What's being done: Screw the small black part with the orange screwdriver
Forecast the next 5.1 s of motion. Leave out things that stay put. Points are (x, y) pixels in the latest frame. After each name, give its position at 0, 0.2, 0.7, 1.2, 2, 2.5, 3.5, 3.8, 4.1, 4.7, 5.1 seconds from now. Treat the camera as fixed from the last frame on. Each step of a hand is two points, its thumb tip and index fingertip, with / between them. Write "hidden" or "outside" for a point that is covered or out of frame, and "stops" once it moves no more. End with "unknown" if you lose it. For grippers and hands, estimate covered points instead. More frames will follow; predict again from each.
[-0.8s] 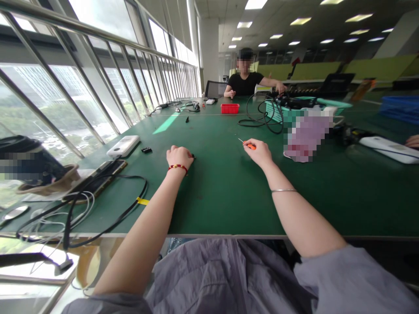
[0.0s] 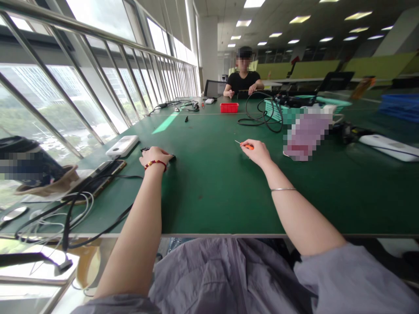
orange and black screwdriver: (247, 146) (247, 147) (253, 138) (280, 135) (259, 129) (247, 137) (243, 135) stops
small black part: (173, 158) (173, 158) (173, 159) (174, 158) (227, 164) stops
left hand: (173, 156)/(168, 157) (173, 157)/(168, 158) (174, 158)/(168, 158) (175, 158)/(171, 158) (227, 165)/(226, 165) stops
right hand: (243, 148)/(240, 148) (243, 149)/(240, 148) (250, 139)/(247, 138) (277, 135)/(275, 132) (259, 118)/(261, 126) (242, 126)/(249, 135) (237, 127)/(244, 126) (237, 128)/(243, 128) (236, 130)/(243, 128) stops

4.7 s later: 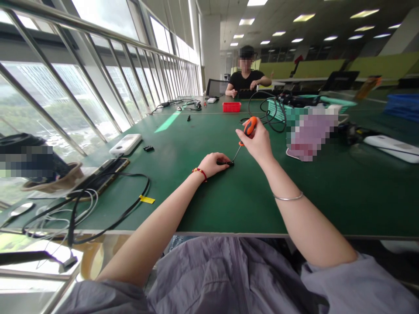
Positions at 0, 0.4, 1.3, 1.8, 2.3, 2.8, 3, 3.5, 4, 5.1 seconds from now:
right hand: (236, 131)/(244, 128) (237, 131)/(245, 127) (237, 136)/(243, 130) (237, 138)/(242, 130) (235, 134)/(242, 133) (236, 130)/(242, 130) (237, 135)/(241, 128) (238, 135)/(242, 130) (238, 134)/(242, 134) (232, 134)/(239, 136)

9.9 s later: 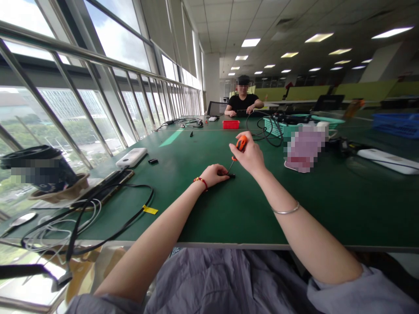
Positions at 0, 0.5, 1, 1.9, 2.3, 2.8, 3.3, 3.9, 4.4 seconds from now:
orange and black screwdriver: (239, 148) (241, 151) (251, 148) (250, 149) (237, 161) (236, 168) (236, 169) (237, 167) (237, 165)
right hand: (231, 146)/(236, 141) (234, 143)/(236, 145) (248, 135)/(249, 143) (246, 138)/(248, 144) (231, 166)/(229, 166) (233, 177)/(233, 174) (233, 178)/(234, 176) (232, 176)/(231, 172) (232, 173)/(231, 172)

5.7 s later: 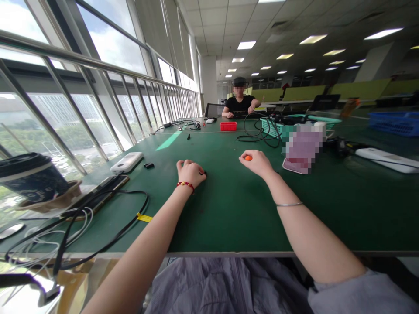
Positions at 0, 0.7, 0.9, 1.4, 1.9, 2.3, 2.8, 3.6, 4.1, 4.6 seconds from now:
orange and black screwdriver: (247, 158) (247, 158) (247, 159) (247, 159) (246, 159) (246, 159) (255, 140) (250, 149) stops
small black part: (205, 174) (174, 176) (174, 175) (174, 175) (174, 176) (175, 175) (204, 176) (234, 181) stops
left hand: (205, 176)/(204, 176) (176, 172)/(170, 175) (177, 173)/(171, 175) (177, 173)/(170, 175) (176, 173)/(171, 175) (177, 173)/(172, 175) (205, 177)/(204, 176) (232, 182)/(231, 181) stops
right hand: (240, 159)/(241, 162) (239, 160)/(241, 163) (239, 160)/(241, 163) (239, 161)/(241, 163) (240, 161)/(241, 164) (240, 161)/(241, 164) (250, 141)/(250, 142) (245, 136)/(251, 147) (244, 137)/(250, 148) (242, 139)/(246, 143)

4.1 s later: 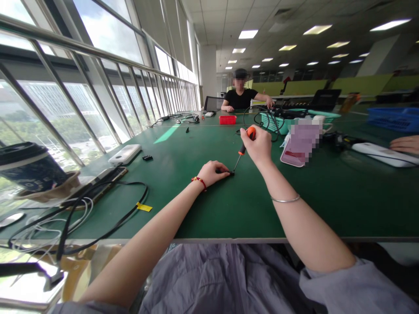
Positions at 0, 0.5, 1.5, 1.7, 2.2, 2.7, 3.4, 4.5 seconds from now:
orange and black screwdriver: (246, 141) (245, 140) (243, 141) (240, 139) (241, 141) (241, 141) (240, 140) (237, 140)
right hand: (242, 129)/(247, 140) (240, 131)/(244, 136) (235, 137)/(243, 136) (236, 140)/(241, 135) (235, 140)/(240, 137) (232, 139)/(239, 138) stops

